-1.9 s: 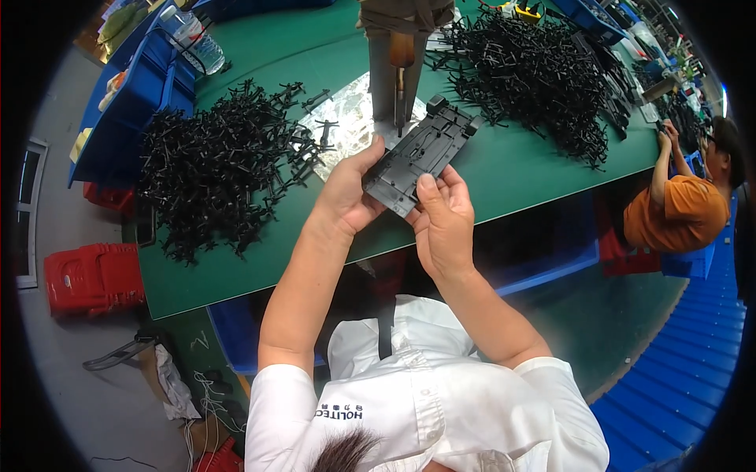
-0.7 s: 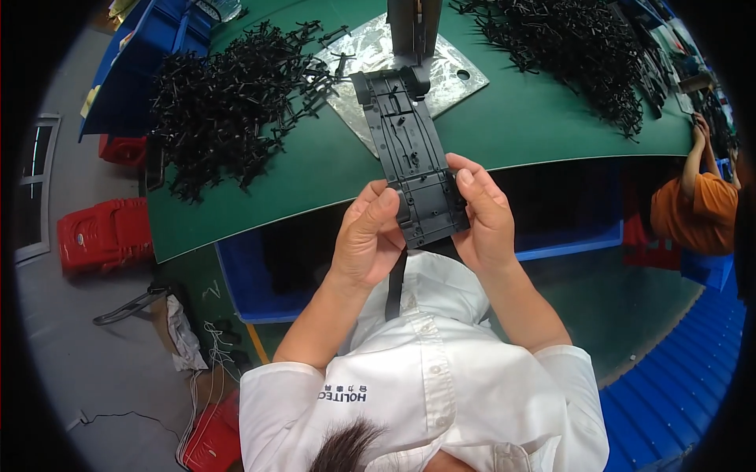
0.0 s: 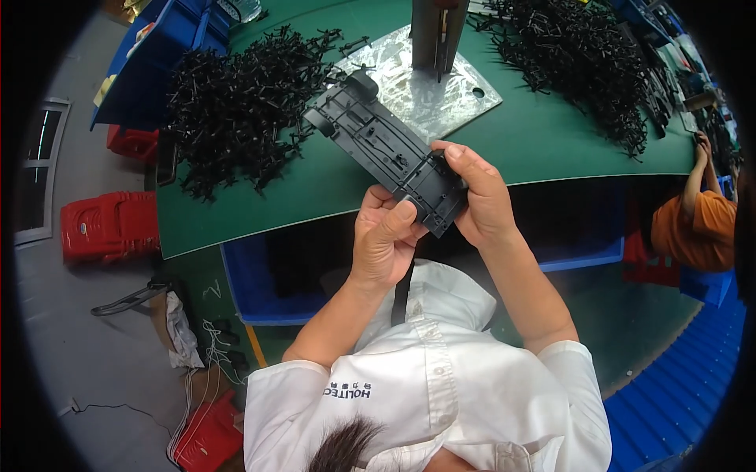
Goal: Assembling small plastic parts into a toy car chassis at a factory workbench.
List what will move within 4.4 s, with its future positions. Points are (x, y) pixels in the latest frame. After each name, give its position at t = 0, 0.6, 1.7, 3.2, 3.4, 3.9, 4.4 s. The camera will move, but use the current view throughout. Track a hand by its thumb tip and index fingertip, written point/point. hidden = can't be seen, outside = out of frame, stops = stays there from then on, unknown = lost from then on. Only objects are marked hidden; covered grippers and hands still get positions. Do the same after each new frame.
black toy car chassis with wheels: (387, 151) (409, 114) (405, 90) (408, 82) stops
left hand: (406, 208)/(400, 187) (429, 158)/(413, 146) (432, 119)/(417, 116) (439, 108)/(420, 108) (440, 108)/(422, 107) (442, 102)/(425, 104) (438, 96)/(423, 100)
right hand: (455, 148)/(435, 147) (474, 111)/(453, 114) (469, 84)/(450, 89) (470, 77)/(454, 83) stops

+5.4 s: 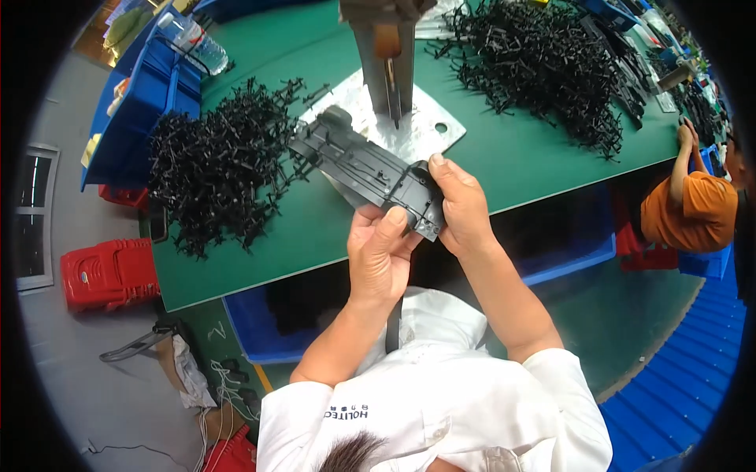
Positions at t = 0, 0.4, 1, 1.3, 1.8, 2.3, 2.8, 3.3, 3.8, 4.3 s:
black toy car chassis with wheels: (369, 172) (357, 212) (436, 225) (448, 208) (436, 178) (412, 151) (404, 140) (403, 134) stops
left hand: (396, 210)/(386, 198) (384, 265)/(376, 240) (396, 234)/(424, 235) (405, 209)/(430, 217) (394, 168)/(415, 175) (371, 132)/(391, 138) (364, 118)/(374, 125) (362, 111)/(381, 120) stops
right hand: (436, 157)/(421, 168) (432, 198)/(417, 209) (467, 254)/(455, 234) (480, 240)/(465, 221) (463, 204)/(452, 188) (425, 170)/(418, 160) (412, 154)/(406, 148) (410, 145)/(403, 142) stops

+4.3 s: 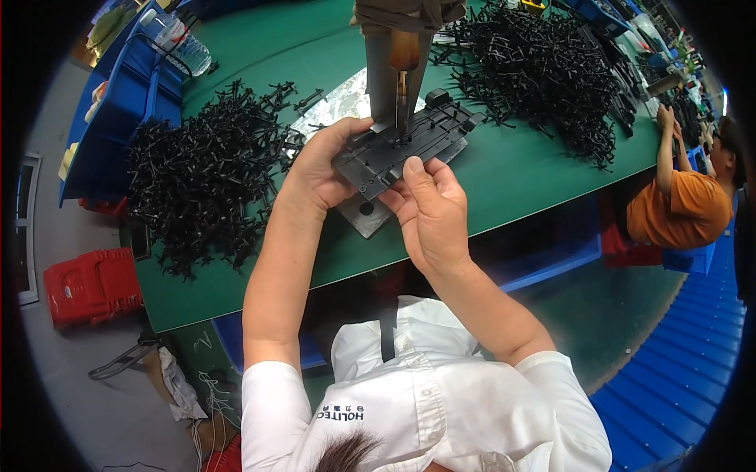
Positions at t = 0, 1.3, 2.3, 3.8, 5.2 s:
black toy car chassis with wheels: (404, 145) (408, 141) (423, 188) (360, 317) (361, 284)
left hand: (364, 119)/(382, 127) (355, 122)/(379, 138) (375, 173)/(398, 181) (324, 341)/(335, 320) (360, 319)/(349, 305)
right hand: (418, 155)/(409, 153) (397, 147)/(401, 147) (440, 211)/(426, 194) (397, 345)/(372, 315) (414, 281)/(404, 281)

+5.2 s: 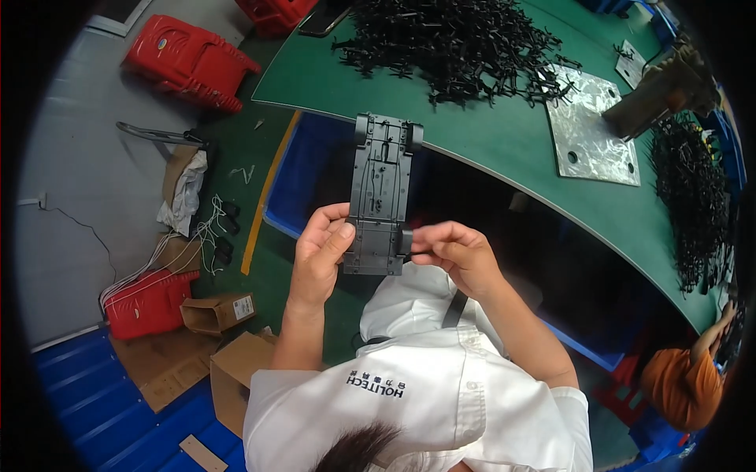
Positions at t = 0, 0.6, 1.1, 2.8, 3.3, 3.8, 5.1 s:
black toy car chassis with wheels: (382, 195) (364, 188) (337, 225) hidden hidden hidden hidden
small black plastic axle part: hidden hidden hidden (282, 59) (265, 80) (263, 86) (282, 73)
left hand: (349, 225)/(354, 207) (338, 216)/(341, 203) (326, 211)/(325, 211) (291, 59)/(273, 56) (275, 79)/(262, 74) (275, 81)/(262, 77) (300, 70)/(280, 74)
right hand: (436, 244)/(426, 234) (451, 261)/(449, 263) (452, 262)/(451, 265) (527, 268)/(530, 272) (536, 156)/(550, 150) (468, 138)/(487, 130) (293, 114)/(297, 98)

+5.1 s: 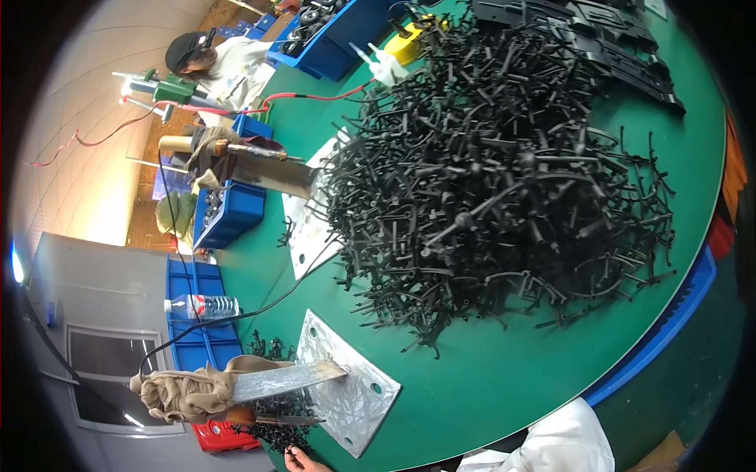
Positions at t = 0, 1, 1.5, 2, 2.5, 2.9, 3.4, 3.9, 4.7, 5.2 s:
bunch of black chassis plates: hidden hidden (622, 391) outside (391, 367) (391, 356) (398, 362) (401, 321) (440, 279) (424, 262)
small black plastic axle part: (291, 452) (288, 453) (282, 443) (292, 447) (297, 453) (297, 455) (293, 457) (303, 471) (314, 457) (299, 435)
left hand: (294, 448)/(291, 448) (290, 448)/(288, 446) (283, 442)/(281, 438) (293, 447)/(289, 440) (297, 452)/(294, 445) (297, 453)/(294, 445) (294, 455)/(287, 448) outside/(289, 464) (315, 463)/(311, 448) (304, 440)/(301, 432)
right hand: (327, 436)/(318, 429) (573, 320)/(570, 316) (637, 385)/(634, 380) outside (405, 315)/(434, 292) (387, 302)/(421, 266) (445, 363)/(436, 344) (387, 359)/(374, 342) (394, 318)/(405, 265) (388, 306)/(404, 259)

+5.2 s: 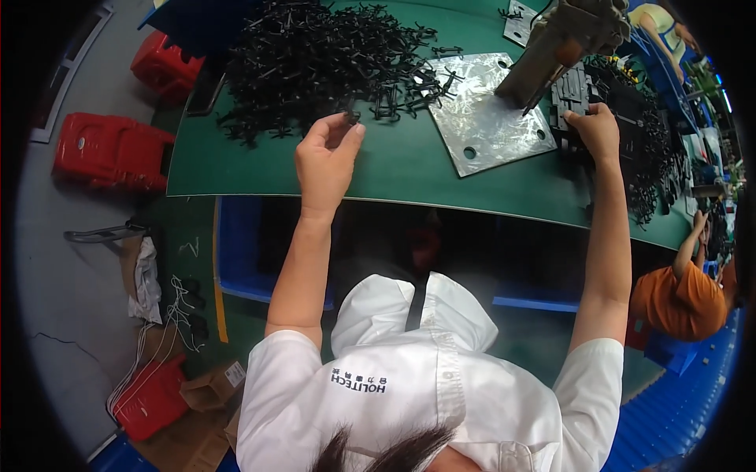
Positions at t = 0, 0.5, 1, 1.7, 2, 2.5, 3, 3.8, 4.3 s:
bunch of black chassis plates: (581, 118) (597, 166) stops
black chassis plate without wheels: hidden (624, 112) (516, 245) (455, 235) (451, 238) (447, 235) (449, 235) (452, 236) (444, 231)
small black plastic axle part: (351, 118) (329, 136) (402, 176) (409, 222) (403, 212) (390, 187) (386, 178) (386, 184) (399, 224)
left hand: (360, 128)/(352, 118) (341, 139)/(328, 128) (405, 188)/(401, 155) (412, 236)/(404, 200) (405, 225)/(393, 187) (392, 196)/(383, 163) (389, 189)/(381, 158) (389, 195)/(383, 165) (399, 240)/(391, 209)
right hand: (567, 112)/(588, 109) (637, 143)/(633, 140) (527, 296)/(528, 261) (477, 278)/(476, 249) (474, 276)/(472, 251) (471, 274)/(469, 246) (475, 271)/(470, 246) (480, 274)/(474, 249) (477, 258)/(466, 238)

